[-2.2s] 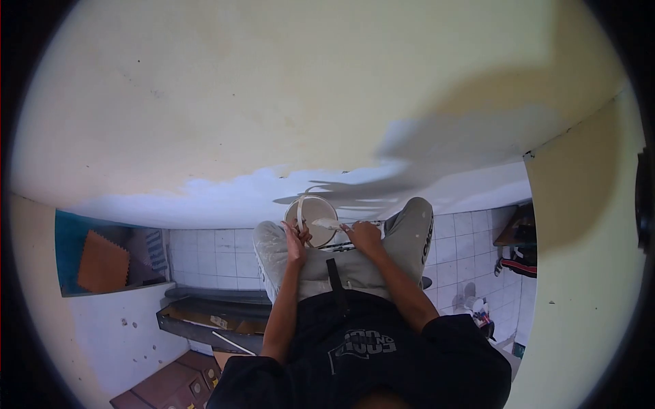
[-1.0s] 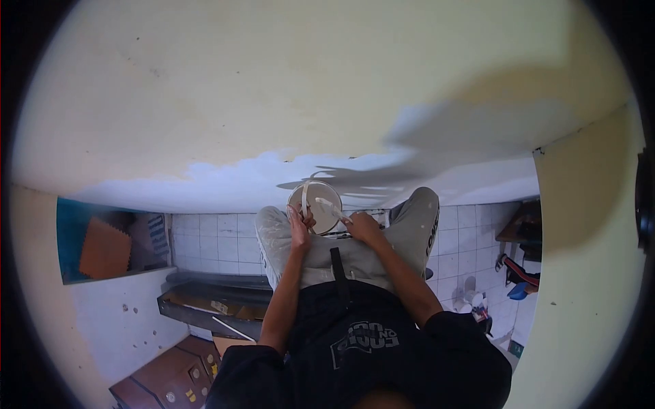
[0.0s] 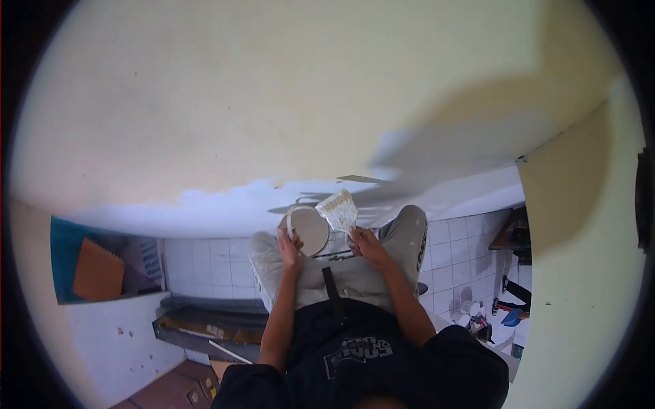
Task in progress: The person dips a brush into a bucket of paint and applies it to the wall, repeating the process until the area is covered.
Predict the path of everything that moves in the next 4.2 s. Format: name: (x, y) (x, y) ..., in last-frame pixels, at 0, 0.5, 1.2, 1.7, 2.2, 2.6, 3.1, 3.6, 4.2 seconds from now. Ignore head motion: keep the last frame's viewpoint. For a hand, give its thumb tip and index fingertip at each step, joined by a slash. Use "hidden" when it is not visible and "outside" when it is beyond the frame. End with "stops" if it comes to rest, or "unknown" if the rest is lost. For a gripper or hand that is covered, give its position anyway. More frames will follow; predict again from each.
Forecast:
wide paintbrush: (343, 219) (422, 160) (420, 146) (481, 160) (460, 127) (439, 169) (420, 176) (441, 159) (434, 140)
left hand: (279, 227)/(292, 227) (285, 225)/(292, 231) (277, 226)/(284, 234) (276, 227)/(284, 233) (276, 227)/(284, 233) (278, 226)/(286, 230) (289, 224)/(295, 231) (304, 224)/(307, 233) (302, 225)/(308, 230)
right hand: (350, 232)/(348, 238) (418, 188)/(405, 196) (420, 172)/(412, 193) (482, 184)/(464, 180) (458, 148)/(445, 168) (440, 188)/(429, 205) (421, 192)/(410, 205) (442, 171)/(428, 186) (436, 159)/(425, 177)

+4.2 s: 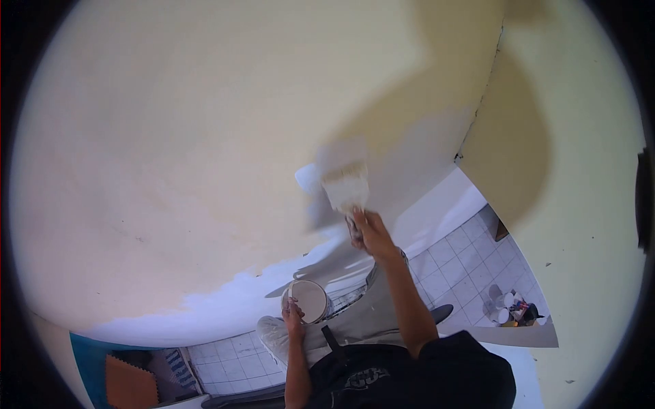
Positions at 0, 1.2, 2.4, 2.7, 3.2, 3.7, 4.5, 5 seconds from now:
small paint bucket: (306, 302) (309, 301) (309, 300) (309, 301) (310, 300) (307, 300) (311, 297) (323, 294)
wide paintbrush: (348, 194) (333, 174) (374, 205) (374, 180) (349, 194) (361, 248) (393, 153) (404, 207)
left hand: (290, 299)/(297, 302) (290, 298)/(297, 298) (290, 298)/(297, 299) (289, 299)/(295, 299) (290, 298)/(297, 299) (294, 297)/(299, 299) (320, 302)/(313, 305) (329, 306)/(323, 312)
right hand: (355, 208)/(353, 226) (343, 194)/(340, 215) (385, 220)/(381, 239) (380, 191)/(375, 212) (358, 211)/(358, 232) (362, 254)/(361, 268) (404, 171)/(399, 196) (417, 217)/(399, 236)

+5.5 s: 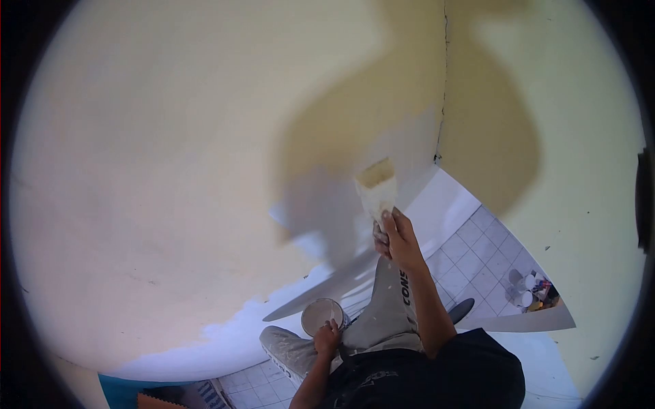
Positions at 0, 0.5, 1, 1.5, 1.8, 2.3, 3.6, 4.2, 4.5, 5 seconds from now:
small paint bucket: (323, 318) (331, 313) (326, 315) (327, 315) (327, 315) (327, 317) (335, 320) stops
wide paintbrush: (380, 195) (370, 222) (365, 203) (355, 164) (363, 215) (355, 186) (363, 152) (366, 184) (353, 191) (347, 139)
left hand: (334, 321)/(331, 328) (353, 328)/(335, 325) (349, 328)/(333, 326) (348, 328)/(335, 326) (351, 327)/(338, 329) (348, 326)/(334, 325) (348, 327)/(338, 329) (346, 325)/(339, 327) (340, 328)/(336, 329) (350, 327)/(342, 326)
right hand: (383, 211)/(375, 223) (375, 229)/(378, 242) (367, 216)/(368, 231) (364, 180)/(370, 201) (367, 224)/(372, 239) (357, 199)/(360, 218) (371, 169)/(369, 185) (373, 200)/(376, 220) (355, 206)/(357, 220) (360, 155)/(362, 180)

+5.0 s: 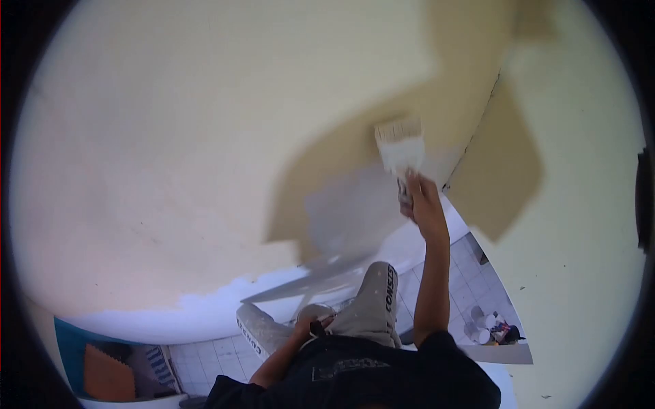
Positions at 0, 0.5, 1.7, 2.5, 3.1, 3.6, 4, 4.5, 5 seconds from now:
small paint bucket: (315, 317) (312, 314) (321, 312) (320, 312) (318, 312) (311, 309) (307, 308) (308, 307) (302, 306)
wide paintbrush: (402, 154) (374, 241) (405, 182) (391, 225) (339, 284) (332, 291) (338, 297) (319, 311) (316, 313)
left hand: (327, 323)/(318, 320) (324, 321)/(315, 319) (330, 320)/(315, 322) (330, 321)/(315, 321) (330, 318)/(316, 315) (330, 318)/(309, 313) (319, 312)/(309, 309) (310, 305)/(311, 308) (306, 303)/(307, 305)
right hand: (410, 171)/(404, 192) (380, 251)/(379, 262) (410, 193)/(409, 211) (394, 231)/(391, 247) (345, 294)/(343, 300) (339, 300)/(344, 306) (345, 299)/(353, 294) (326, 310)/(328, 307) (322, 312)/(321, 309)

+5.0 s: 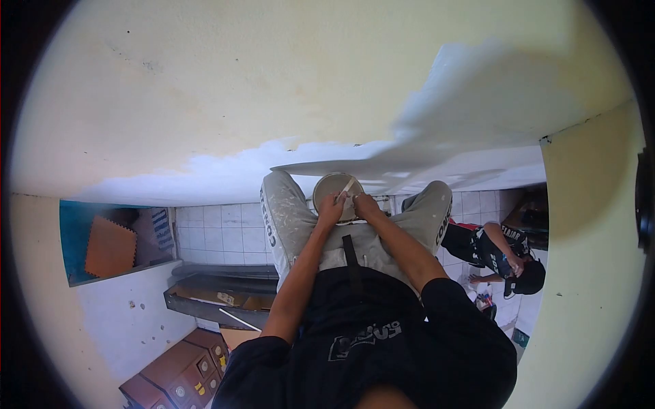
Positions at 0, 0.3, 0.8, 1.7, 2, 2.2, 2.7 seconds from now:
wide paintbrush: (349, 208) hidden hidden hidden hidden hidden (363, 198)
right hand: (356, 209)/(356, 204) (356, 204)/(355, 200) (356, 204)/(356, 203) (354, 202)/(353, 201) (352, 198)/(351, 195) (354, 202)/(354, 199) (373, 199)/(377, 195)

